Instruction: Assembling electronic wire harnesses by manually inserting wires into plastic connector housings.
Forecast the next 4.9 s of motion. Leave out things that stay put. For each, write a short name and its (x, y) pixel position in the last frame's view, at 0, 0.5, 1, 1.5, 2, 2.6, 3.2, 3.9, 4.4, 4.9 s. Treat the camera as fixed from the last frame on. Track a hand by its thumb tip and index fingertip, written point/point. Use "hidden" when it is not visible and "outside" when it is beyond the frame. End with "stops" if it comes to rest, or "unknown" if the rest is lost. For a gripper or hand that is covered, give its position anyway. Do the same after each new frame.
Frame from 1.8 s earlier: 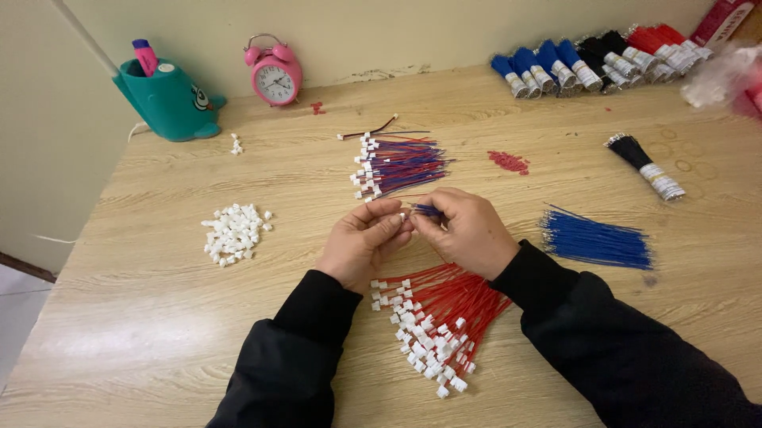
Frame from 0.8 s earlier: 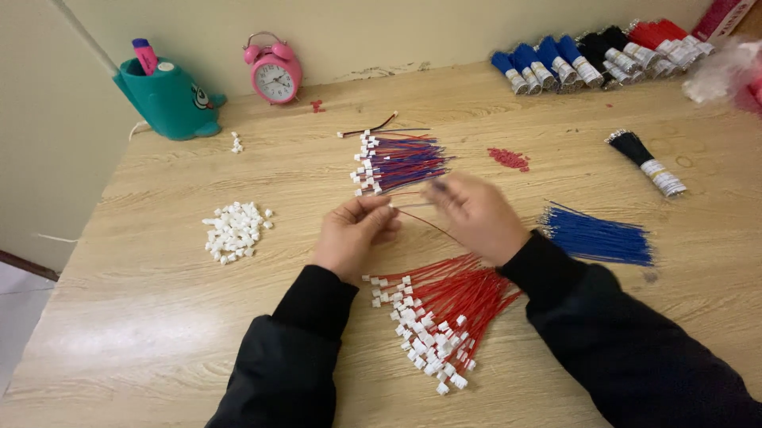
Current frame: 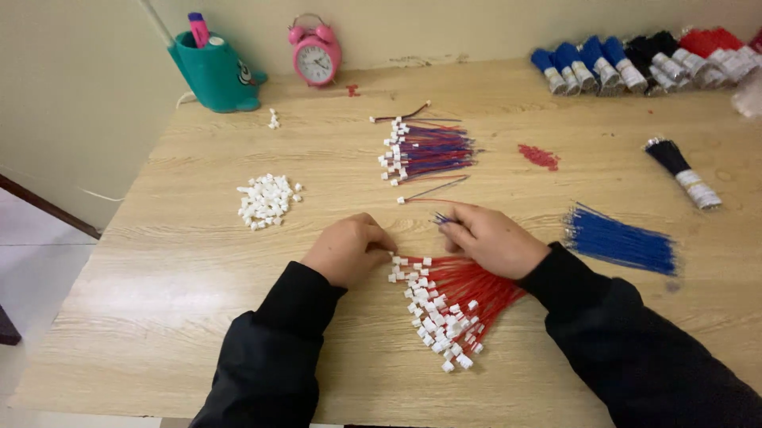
small bunch of blue wires: (444, 220) (424, 177) (436, 183) (454, 179) (455, 178) (456, 181) (453, 182) stops
red wire with white connector: (412, 257) (428, 211) (432, 200) (430, 194) (431, 199) (431, 199) (429, 198) stops
left hand: (391, 256)/(391, 247) (410, 216)/(419, 207) (427, 193)/(426, 185) (420, 191)/(425, 184) (413, 188)/(419, 177) stops
right hand: (444, 227)/(447, 236) (419, 177)/(421, 186) (438, 186)/(434, 187) (433, 185)/(432, 185) (436, 187)/(434, 185) (435, 192)/(437, 187) stops

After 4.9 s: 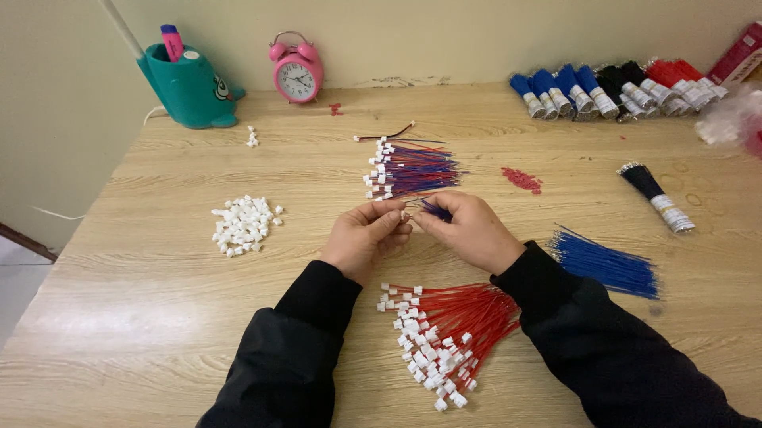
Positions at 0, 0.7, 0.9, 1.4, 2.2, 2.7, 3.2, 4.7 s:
small bunch of blue wires: (437, 212) (437, 209) (436, 211) (437, 210) (438, 211) (437, 214) (435, 215) (421, 212)

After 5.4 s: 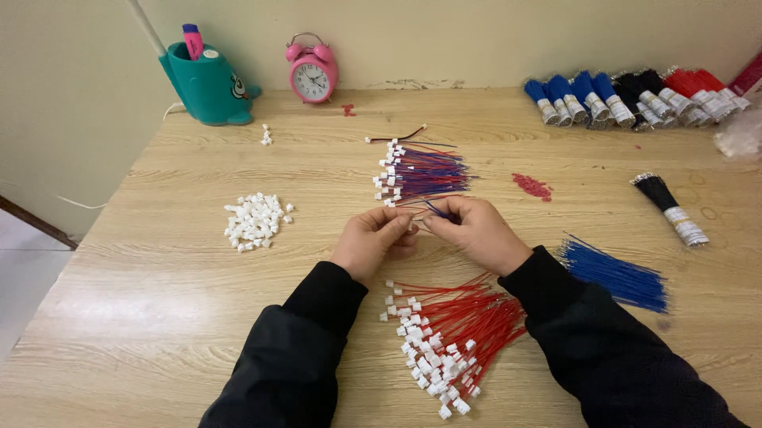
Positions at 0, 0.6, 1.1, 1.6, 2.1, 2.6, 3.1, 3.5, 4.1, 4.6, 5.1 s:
small bunch of blue wires: (443, 214) (443, 218) (443, 219) (438, 223) (440, 190) (419, 216) (418, 222) (429, 216) (433, 218) (439, 219) (435, 202)
red wire with white connector: (424, 232) (418, 227) (418, 228) (419, 226) (421, 214) (421, 214) hidden hidden hidden hidden hidden
red wire with white connector: (423, 288) (423, 288) (423, 288) (423, 288) (423, 288) (423, 283) (421, 238) (417, 233) (414, 226) (417, 226) (421, 222)
left hand: (408, 219)/(412, 216) (405, 219)/(411, 216) (405, 220)/(411, 216) (412, 220)/(414, 219) (401, 234)/(405, 215) (391, 276)/(394, 267) (413, 232)/(414, 226) (411, 229)/(411, 223) (404, 223)/(407, 216) (408, 225)/(410, 217) (411, 224)/(413, 213)
right hand: (429, 221)/(424, 216) (426, 226)/(425, 221) (428, 228)/(427, 223) (425, 229)/(427, 225) (438, 193)/(431, 194) (425, 220)/(420, 224) (421, 226)/(418, 231) (418, 228)/(416, 224) (423, 226)/(420, 226) (424, 227)/(425, 226) (427, 205)/(427, 210)

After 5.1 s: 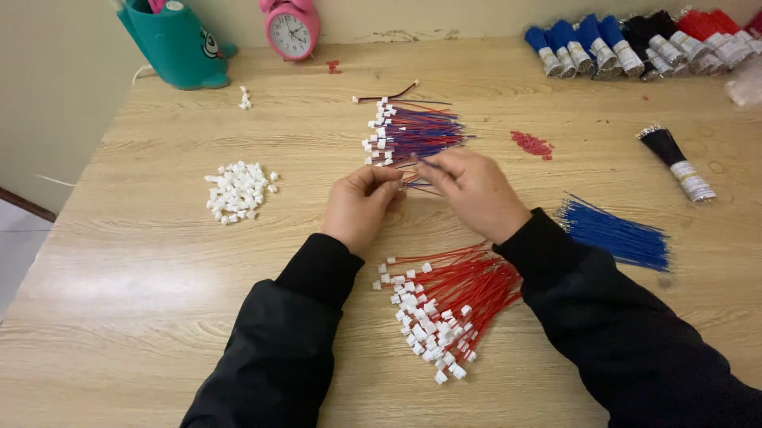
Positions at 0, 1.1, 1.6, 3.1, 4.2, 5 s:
small bunch of blue wires: (429, 164) (412, 185) (415, 186) (433, 178) stops
red wire with white connector: (426, 256) (406, 194) (408, 199) (420, 202) (414, 199) (424, 207)
right hand: (420, 168)/(420, 173) (413, 190)/(413, 194) (409, 195)/(408, 195) (417, 182)/(412, 185) (415, 190)/(418, 189) (416, 193)/(419, 193)

